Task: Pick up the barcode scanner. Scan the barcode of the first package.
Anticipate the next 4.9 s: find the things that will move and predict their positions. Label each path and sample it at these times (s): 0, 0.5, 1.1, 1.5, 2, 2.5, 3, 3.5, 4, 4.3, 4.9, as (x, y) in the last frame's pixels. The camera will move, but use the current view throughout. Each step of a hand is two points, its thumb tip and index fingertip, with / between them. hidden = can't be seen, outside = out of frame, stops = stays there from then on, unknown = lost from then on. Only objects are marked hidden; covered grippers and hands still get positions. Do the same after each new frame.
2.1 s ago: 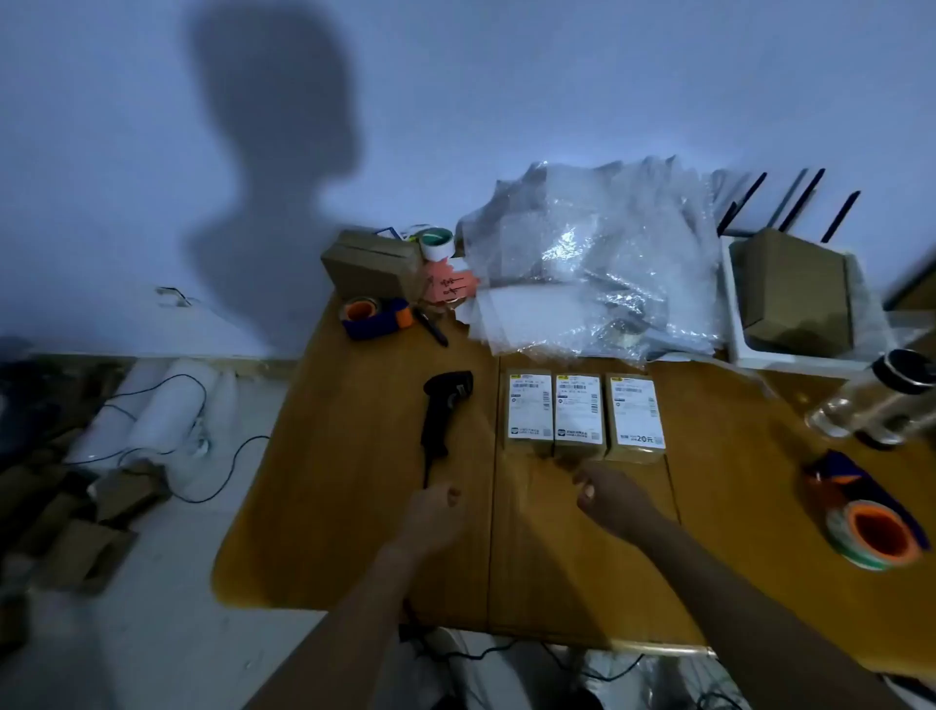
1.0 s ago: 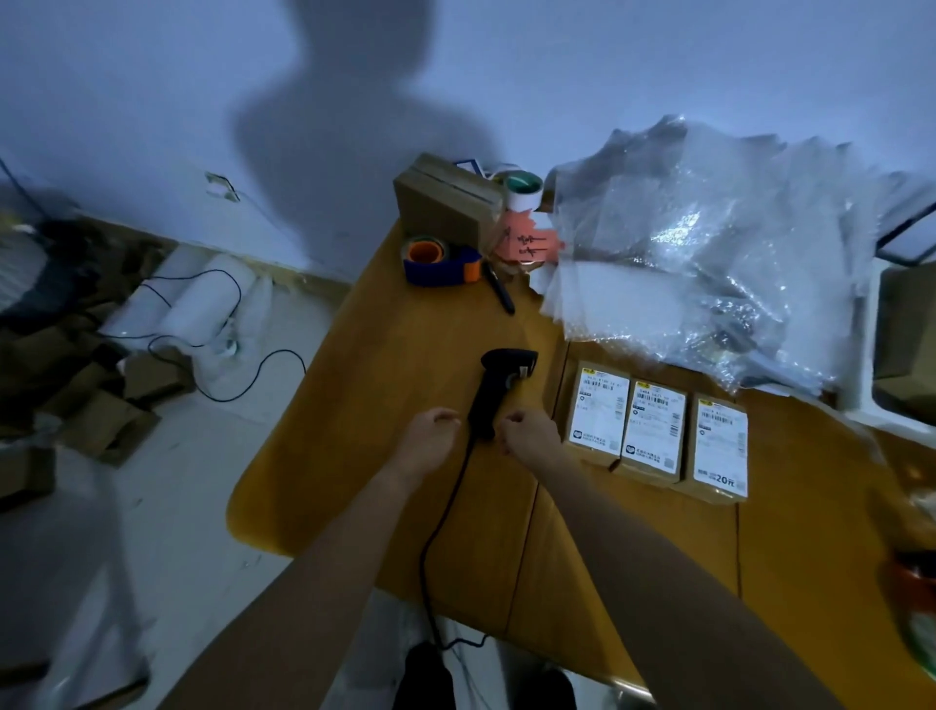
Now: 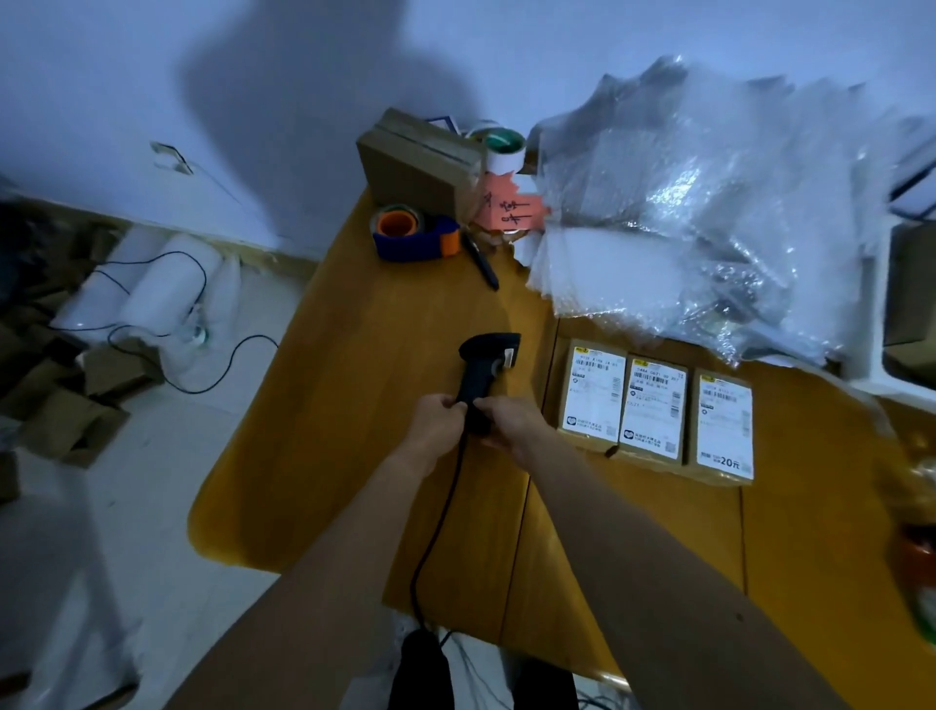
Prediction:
black barcode scanner: (478, 373) (484, 366) (516, 353) (515, 408) (485, 433) (476, 430) (479, 420) (461, 425) (440, 433) (443, 440) (482, 480)
small cardboard package with white label: (592, 395) (592, 395) (592, 395) (592, 395) (592, 395) (592, 395) (583, 391) (567, 385) (556, 383) (551, 408) (620, 479)
left hand: (459, 403)/(471, 412) (472, 395)/(476, 405) (532, 379)/(531, 386) (549, 429)/(554, 435) (522, 454)/(514, 444) (506, 449)/(500, 447) (511, 437)/(505, 428) (492, 439)/(489, 436) (471, 446)/(465, 440) (481, 450)/(470, 444) (528, 508)/(519, 498)
right hand: (478, 402)/(477, 408) (484, 402)/(481, 404) (536, 410)/(524, 393) (549, 485)/(538, 444) (585, 455)/(581, 446) (600, 428)/(621, 420) (573, 428)/(607, 413) (543, 400)/(559, 425) (522, 402)/(565, 417) (533, 438)/(543, 434) (602, 520)/(623, 494)

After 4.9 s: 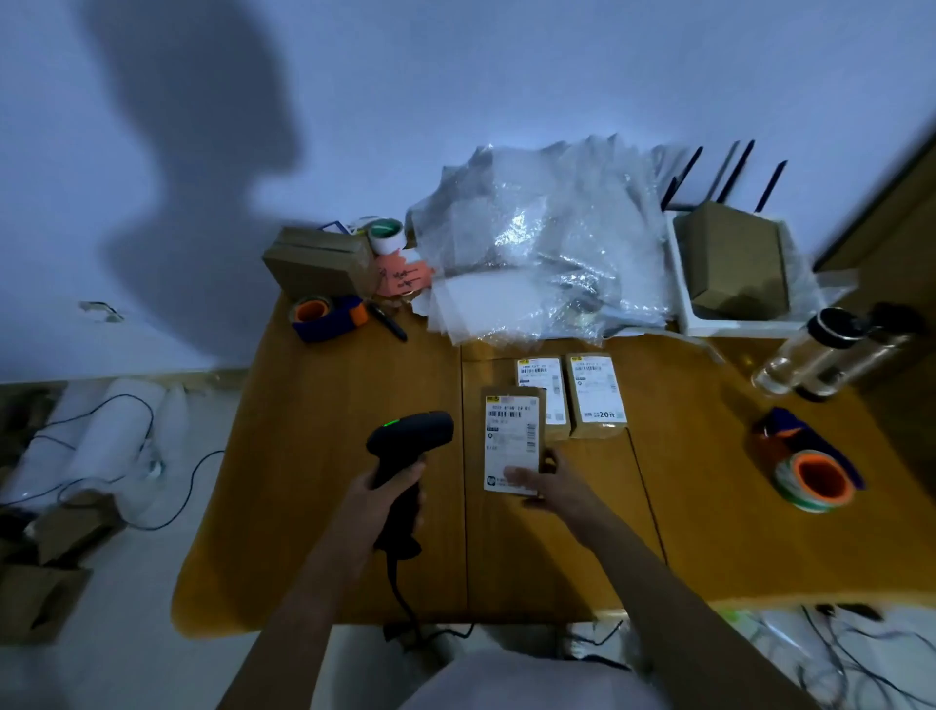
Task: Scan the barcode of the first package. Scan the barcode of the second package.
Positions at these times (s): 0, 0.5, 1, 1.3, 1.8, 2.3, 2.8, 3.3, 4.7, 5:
black barcode scanner: (401, 468) (428, 474) (411, 478) (410, 481) (413, 493) (412, 490) (411, 482) (401, 483) (415, 482) (413, 478)
small cardboard package with white label: (513, 442) (532, 449) (522, 448) (519, 444) (515, 445) (513, 445) (512, 439) (484, 414) (484, 395) (480, 398)
left hand: (425, 467)/(429, 471) (461, 475)/(457, 482) (447, 477)/(439, 490) (447, 481)/(437, 492) (449, 491)/(439, 506) (448, 489)/(438, 503) (445, 480)/(437, 494) (434, 480)/(428, 492) (448, 477)/(442, 493) (444, 472)/(439, 491)
right hand: (504, 475)/(522, 455) (520, 478)/(542, 457) (515, 478)/(537, 452) (512, 471)/(538, 449) (509, 472)/(537, 446) (508, 472)/(535, 446) (508, 468)/(536, 442) (489, 449)/(492, 448) (494, 427)/(496, 448) (535, 428)/(539, 435)

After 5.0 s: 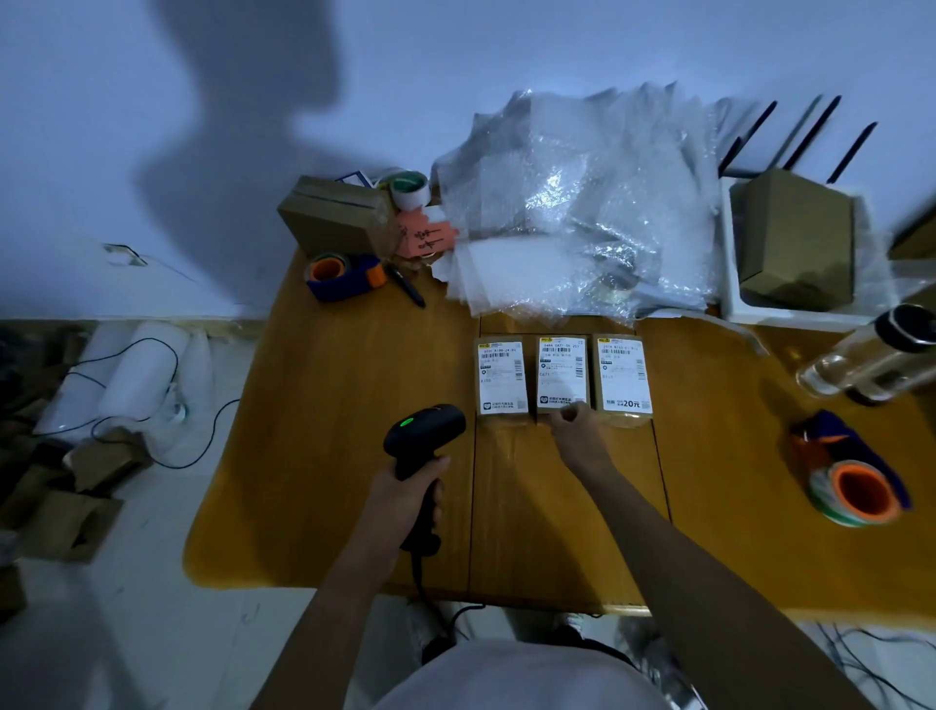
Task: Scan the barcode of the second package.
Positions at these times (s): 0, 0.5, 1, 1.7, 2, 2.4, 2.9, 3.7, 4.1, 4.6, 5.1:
black barcode scanner: (418, 463) (406, 467) (409, 469) (411, 472) (408, 475) (417, 477) (429, 485) (448, 481) stops
small cardboard package with white label: (562, 375) (567, 375) (559, 373) (545, 370) (546, 378) (557, 406) (548, 412) (545, 427) (545, 427) (548, 428) (554, 425)
left hand: (452, 460)/(445, 478) (441, 467)/(434, 483) (444, 467)/(437, 486) (444, 469)/(439, 488) (441, 471)/(437, 488) (453, 475)/(446, 497) (462, 482)/(459, 496) (485, 487)/(481, 498) (485, 486)/(481, 501) stops
right hand: (553, 414)/(556, 422) (553, 402)/(593, 386) (543, 401)/(594, 382) (527, 402)/(592, 376) (526, 410)/(578, 410) (543, 434)/(572, 436) (550, 445)/(561, 428) (537, 470)/(554, 439) (538, 469)/(555, 440) (542, 468)/(559, 441) (548, 465)/(563, 439)

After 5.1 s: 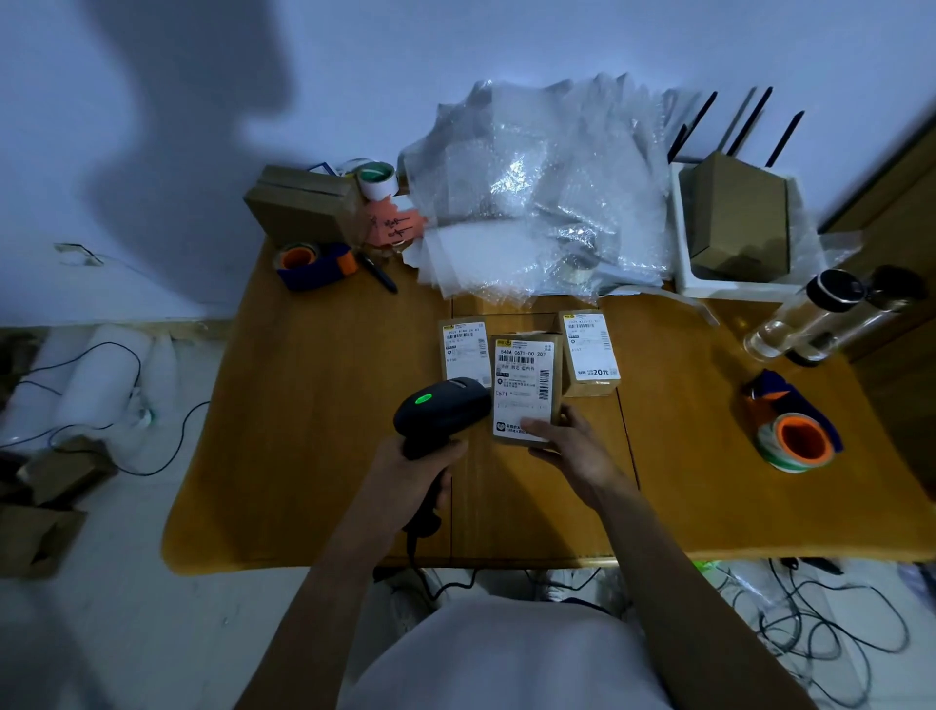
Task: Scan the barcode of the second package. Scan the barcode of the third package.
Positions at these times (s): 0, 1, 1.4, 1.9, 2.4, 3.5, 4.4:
black barcode scanner: (431, 439) (415, 424) (414, 447) (405, 456) (403, 460) (421, 452) (438, 452)
small cardboard package with white label: (525, 388) (544, 371) (533, 362) (522, 353) (520, 344) stops
left hand: (465, 444)/(458, 461) (450, 426)/(447, 434) (450, 449)/(443, 464) (439, 457)/(435, 472) (435, 460)/(432, 477) (454, 456)/(453, 466) (467, 457)/(467, 465)
right hand: (520, 426)/(535, 405) (534, 408)/(554, 402) (538, 394)/(550, 392) (522, 378)/(525, 381) (524, 360)/(525, 375) (547, 368)/(537, 374) (566, 376)/(615, 376)

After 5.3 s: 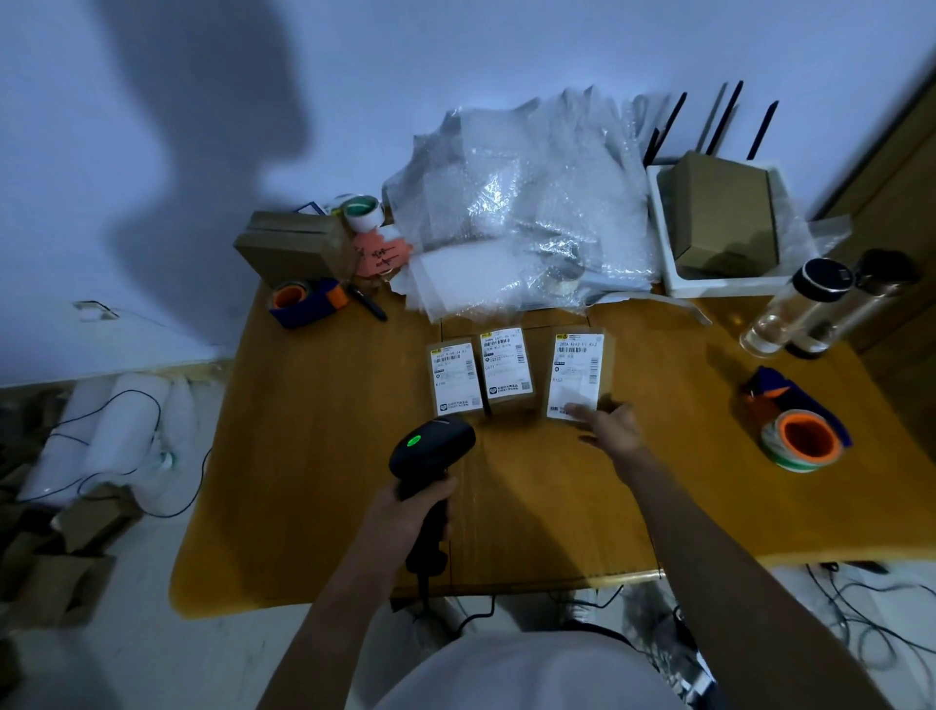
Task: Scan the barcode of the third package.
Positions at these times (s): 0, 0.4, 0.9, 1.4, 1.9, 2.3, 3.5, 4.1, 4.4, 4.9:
black barcode scanner: (426, 480) (418, 477) (401, 503) (398, 512) (402, 518) (400, 519) (407, 517) (412, 521) (417, 521) (418, 512)
small cardboard package with white label: (579, 376) (527, 404) (497, 446) (499, 447) (503, 447) (503, 448) (572, 385) (569, 377) (566, 364) (564, 366)
left hand: (457, 482)/(457, 488) (451, 478)/(452, 481) (436, 502)/(435, 505) (435, 509)/(428, 523) (437, 512)/(424, 540) (438, 513)/(426, 536) (443, 510)/(438, 524) (448, 516)/(443, 534) (450, 520)/(445, 541) (450, 509)/(445, 530)
right hand: (565, 410)/(574, 403) (520, 443)/(543, 425) (492, 492)/(516, 459) (488, 492)/(516, 463) (491, 491)/(517, 465) (493, 492)/(518, 466) (578, 402)/(577, 410) (577, 405)/(583, 404) (581, 383)/(590, 383) (583, 394)/(586, 384)

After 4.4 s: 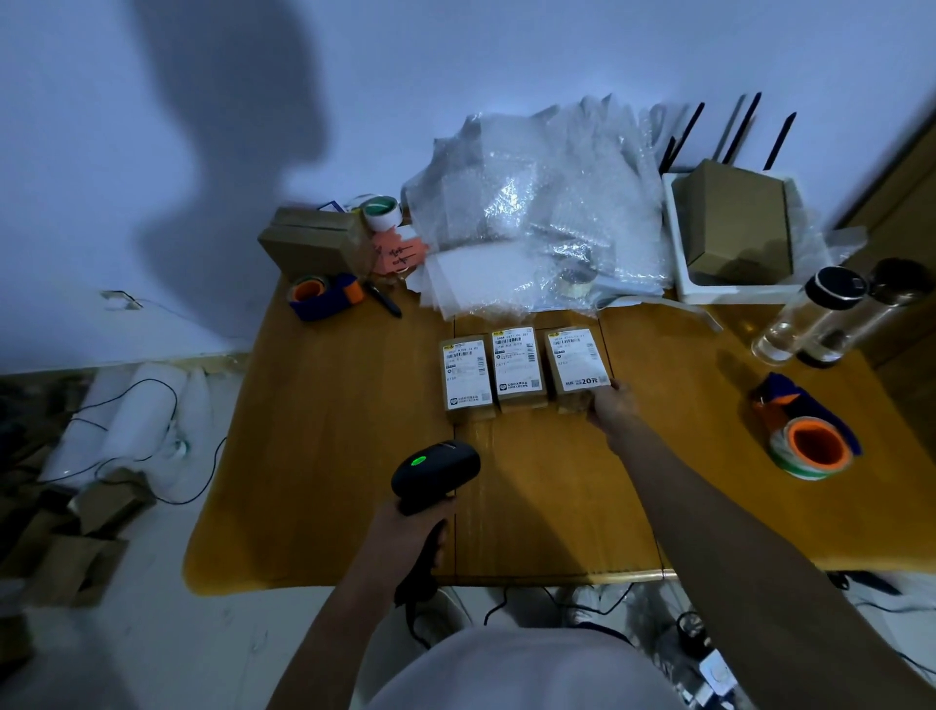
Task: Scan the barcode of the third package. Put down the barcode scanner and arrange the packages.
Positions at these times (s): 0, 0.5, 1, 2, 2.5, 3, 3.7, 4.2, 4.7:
black barcode scanner: (426, 504) (427, 495) (425, 487) (415, 472) (402, 443) (384, 463) (383, 450) (358, 447) (364, 410)
left hand: (458, 504)/(452, 524) (458, 494)/(453, 513) (456, 486)/(450, 506) (449, 468)/(445, 484) (419, 431)/(419, 432) (389, 451)/(396, 457) (379, 486)/(392, 490) (349, 474)/(368, 483) (354, 436)/(361, 437)
right hand: (591, 382)/(600, 383) (592, 393)/(596, 384) (571, 383)/(578, 373) (577, 379)/(594, 375) (471, 406)/(462, 417) (398, 488)/(395, 490) (384, 491)/(379, 496) (362, 478)/(366, 488) (366, 440)/(370, 449)

